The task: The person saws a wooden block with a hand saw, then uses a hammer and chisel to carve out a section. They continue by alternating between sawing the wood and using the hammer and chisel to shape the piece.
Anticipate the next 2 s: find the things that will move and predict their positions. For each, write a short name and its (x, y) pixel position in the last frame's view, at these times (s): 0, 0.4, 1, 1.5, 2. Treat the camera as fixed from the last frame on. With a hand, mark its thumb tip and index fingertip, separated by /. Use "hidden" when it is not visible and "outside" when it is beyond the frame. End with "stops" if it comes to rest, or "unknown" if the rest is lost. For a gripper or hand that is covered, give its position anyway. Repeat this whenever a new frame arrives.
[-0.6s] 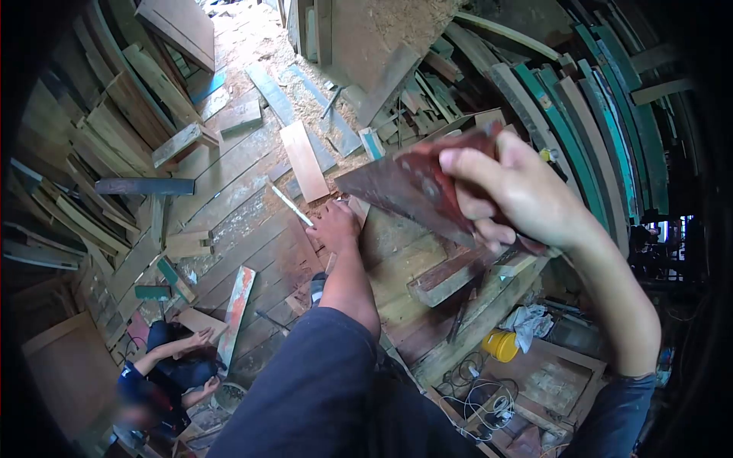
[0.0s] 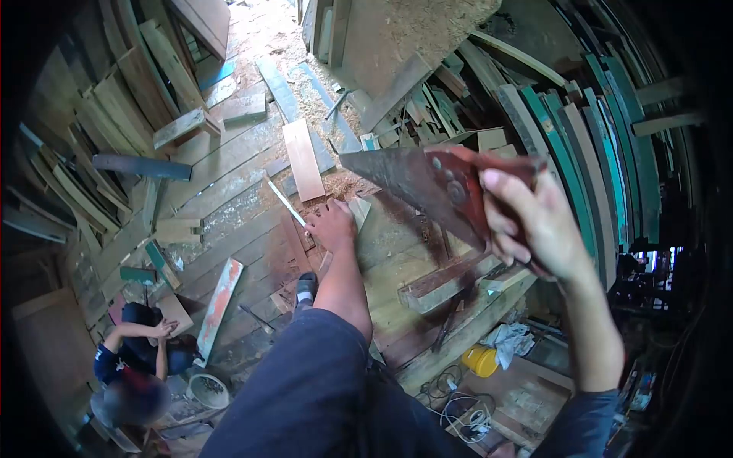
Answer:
hand saw with red wooden handle: (438, 192) (416, 236) (409, 273) (408, 287) (409, 289)
right hand: (491, 172)/(464, 171) (467, 251)/(456, 253) (424, 333)/(427, 318) (423, 344)/(427, 326) (425, 349)/(431, 337)

